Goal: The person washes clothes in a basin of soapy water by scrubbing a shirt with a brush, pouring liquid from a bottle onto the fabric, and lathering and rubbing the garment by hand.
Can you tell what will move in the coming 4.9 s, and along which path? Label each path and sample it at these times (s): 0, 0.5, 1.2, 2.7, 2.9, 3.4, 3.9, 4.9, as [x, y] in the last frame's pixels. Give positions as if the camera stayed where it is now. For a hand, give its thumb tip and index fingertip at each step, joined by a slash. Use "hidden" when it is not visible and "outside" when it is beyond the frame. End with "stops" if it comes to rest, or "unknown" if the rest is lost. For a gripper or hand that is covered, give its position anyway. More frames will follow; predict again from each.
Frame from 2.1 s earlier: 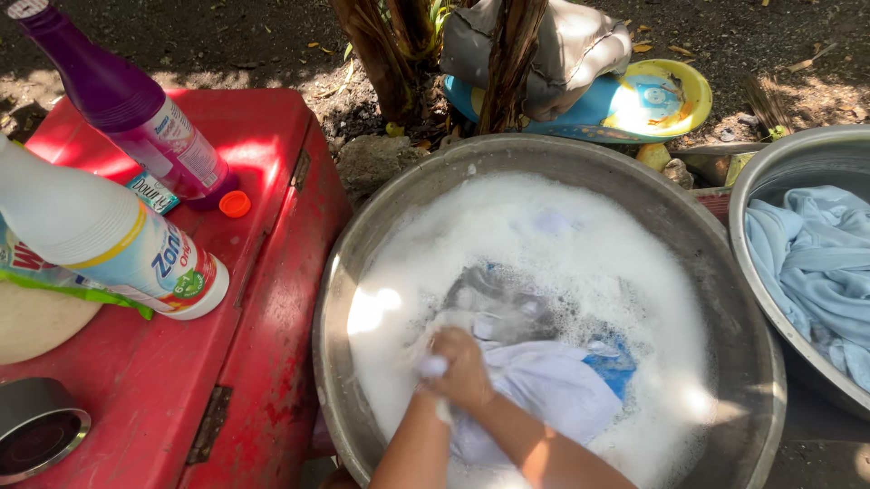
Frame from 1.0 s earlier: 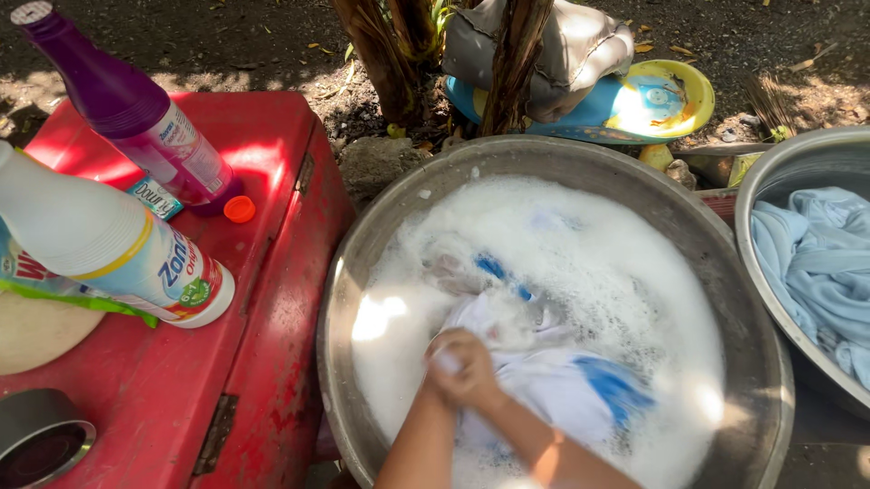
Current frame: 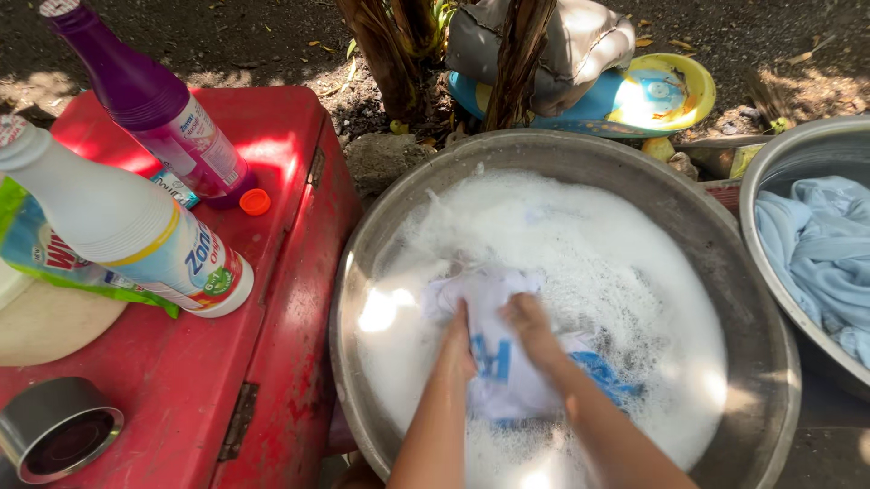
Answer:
white shirt with blue trim and print: [500, 346] [504, 349] [490, 373] [485, 393] [495, 397] [495, 387] [486, 395] [484, 393]
left hand: [482, 298]/[486, 297] [487, 309]/[496, 308] [489, 358]/[487, 357] [467, 347]/[446, 323] [470, 352]/[459, 325] [467, 322]/[470, 317] [470, 339]/[462, 336] [471, 349]/[460, 330]
right hand: [505, 315]/[513, 306] [450, 363]/[458, 351] [516, 347]/[525, 331] [472, 340]/[479, 323] [493, 334]/[485, 319] [465, 318]/[477, 308] [490, 364]/[491, 340] [492, 364]/[494, 342]

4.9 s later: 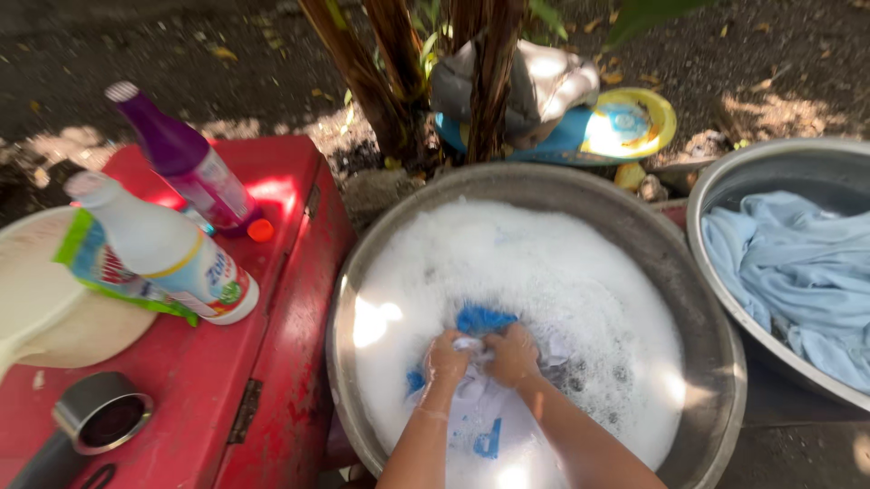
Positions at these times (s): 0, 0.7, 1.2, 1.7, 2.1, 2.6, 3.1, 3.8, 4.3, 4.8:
white shirt with blue trim and print: [478, 387] [476, 325] [503, 361] [530, 385] [498, 352] [519, 369] [511, 363] [485, 345] [503, 361] [498, 271]
left hand: [464, 348]/[454, 331] [397, 143]/[402, 134] [482, 321]/[501, 321] [522, 344]/[538, 351] [479, 322]/[477, 304] [464, 313]/[480, 308] [481, 319]/[501, 319] [441, 337]/[458, 334] [474, 316]/[493, 318] [420, 256]/[419, 249]
right hand: [484, 360]/[485, 340] [499, 351]/[491, 336] [464, 326]/[481, 332] [511, 259]/[525, 275] [504, 377]/[507, 332] [455, 347]/[461, 338] [516, 306]/[530, 301] [513, 362]/[512, 338] [467, 351]/[475, 355] [577, 277]/[593, 272]

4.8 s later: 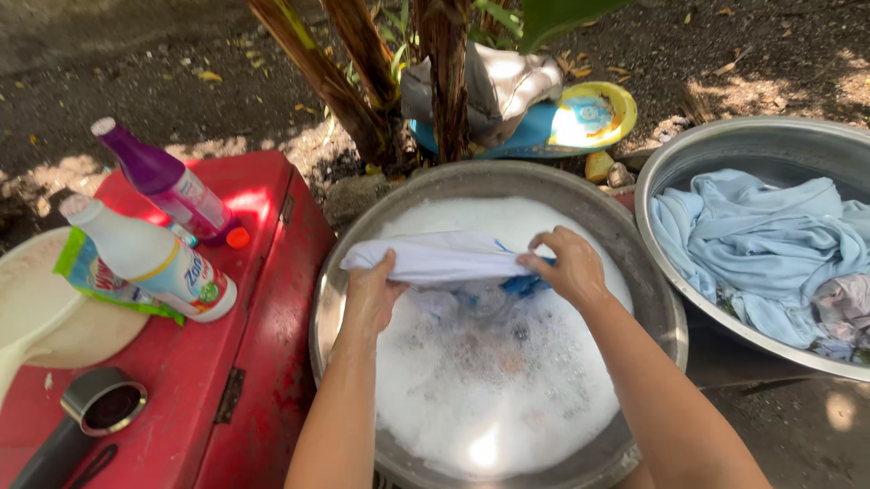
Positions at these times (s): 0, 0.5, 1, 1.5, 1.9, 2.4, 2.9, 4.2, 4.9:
white shirt with blue trim and print: [455, 262] [477, 323] [474, 324] [477, 317] [482, 325] [487, 320] [462, 332] [466, 323] [485, 331]
left hand: [386, 254]/[388, 249] [398, 378]/[374, 352] [400, 356]/[381, 358] [361, 336]/[366, 333] [377, 321]/[376, 312] [458, 325]/[483, 330] [416, 311]/[439, 312] [441, 329]/[455, 334] [463, 316]/[467, 315]
right hand: [522, 261]/[538, 257] [560, 360]/[544, 334] [555, 326]/[569, 311] [572, 320]/[576, 309] [463, 350]/[459, 327] [456, 322]/[461, 331] [495, 312]/[500, 292] [474, 355]/[476, 309] [447, 311]/[443, 309]

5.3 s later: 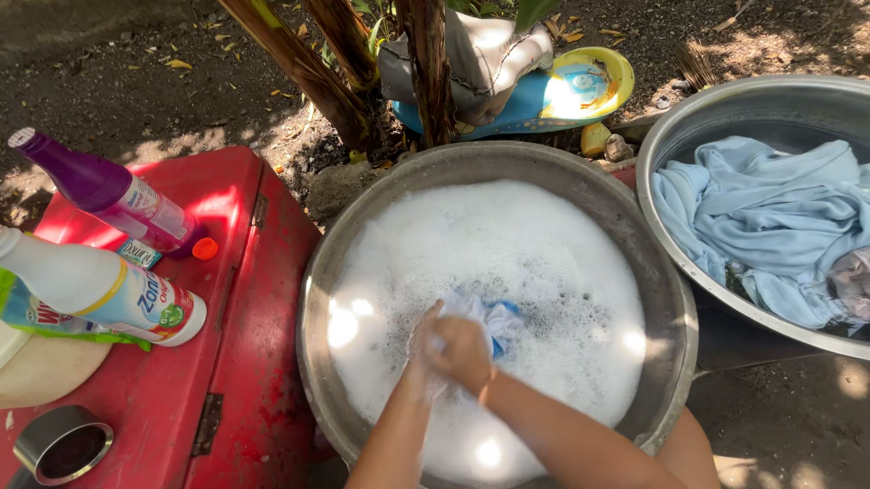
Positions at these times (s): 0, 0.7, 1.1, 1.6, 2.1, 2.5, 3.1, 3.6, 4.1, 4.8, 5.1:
white shirt with blue trim and print: [481, 330] [480, 318] [499, 335] [485, 342] [470, 326] [461, 322] [416, 325] [471, 346] [441, 336] [476, 339] [466, 333]
left hand: [440, 302]/[460, 303] [440, 329]/[456, 328] [448, 299]/[473, 300] [462, 363]/[459, 345] [449, 296]/[476, 298] [470, 312]/[469, 313] [315, 305]/[362, 279] [424, 310]/[450, 306] [372, 305]/[424, 290] [453, 320]/[479, 317] [428, 292]/[456, 295]
right hand: [428, 337]/[434, 342] [518, 246]/[503, 255] [446, 292]/[454, 311] [490, 316]/[483, 311] [443, 270]/[445, 296] [414, 215]/[428, 233] [490, 311]/[481, 303] [429, 321]/[429, 330] [459, 376]/[461, 330] [439, 316]/[450, 321] [473, 262]/[487, 264]

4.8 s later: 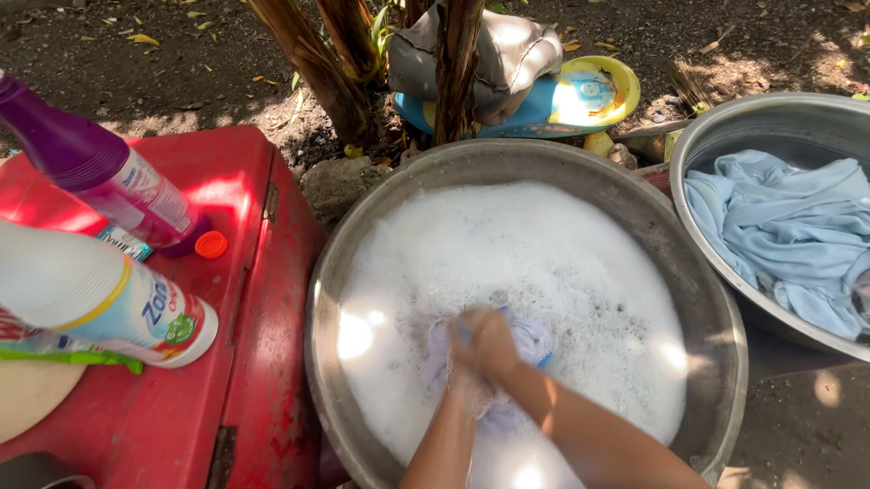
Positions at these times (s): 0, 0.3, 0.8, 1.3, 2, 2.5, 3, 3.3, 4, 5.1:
white shirt with blue trim and print: [492, 356] [489, 350] [481, 339] [489, 344] [496, 327] [486, 342] [482, 343] [472, 331] [490, 338] [495, 339]
left hand: [464, 333]/[491, 331] [449, 303]/[478, 307] [434, 318]/[466, 305] [460, 317]/[488, 317] [475, 334]/[491, 323] [473, 321]/[492, 321] [444, 298]/[478, 301] [391, 310]/[449, 290] [457, 305]/[480, 311] [446, 311]/[477, 310]
right hand: [456, 330]/[467, 335] [498, 271]/[512, 274] [528, 337]/[524, 310] [461, 340]/[470, 321] [535, 354]/[506, 308] [445, 320]/[458, 315] [503, 288]/[519, 270] [528, 355]/[519, 316] [460, 322]/[475, 305] [441, 334]/[450, 316]

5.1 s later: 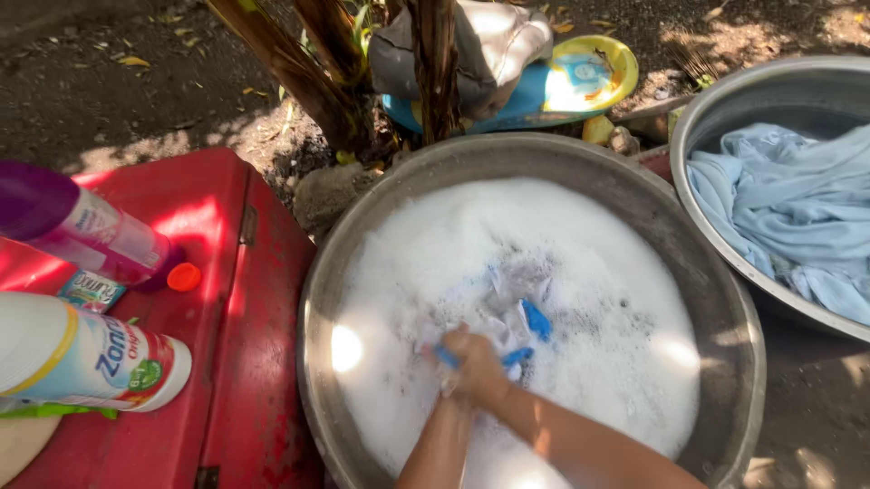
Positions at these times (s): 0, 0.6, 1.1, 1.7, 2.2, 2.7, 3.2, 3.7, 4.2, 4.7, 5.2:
white shirt with blue trim and print: [496, 340] [470, 343] [488, 344] [477, 338] [487, 333] [480, 320] [484, 334] [490, 349] [475, 343] [477, 340] [468, 342]
left hand: [444, 314]/[476, 310] [443, 322]/[460, 311] [453, 306]/[472, 306] [459, 336]/[469, 324] [448, 308]/[477, 309] [453, 309]/[475, 313] [461, 314]/[477, 307] [457, 310]/[475, 308] [423, 299]/[471, 292] [439, 308]/[464, 304] [400, 313]/[461, 300]
right hand: [439, 339]/[447, 320] [504, 345]/[499, 311] [443, 360]/[445, 348] [518, 353]/[493, 301] [451, 310]/[468, 320] [513, 308]/[520, 265] [447, 360]/[450, 333] [493, 292]/[511, 258] [485, 357]/[481, 317] [433, 369]/[431, 348] [528, 338]/[511, 312]

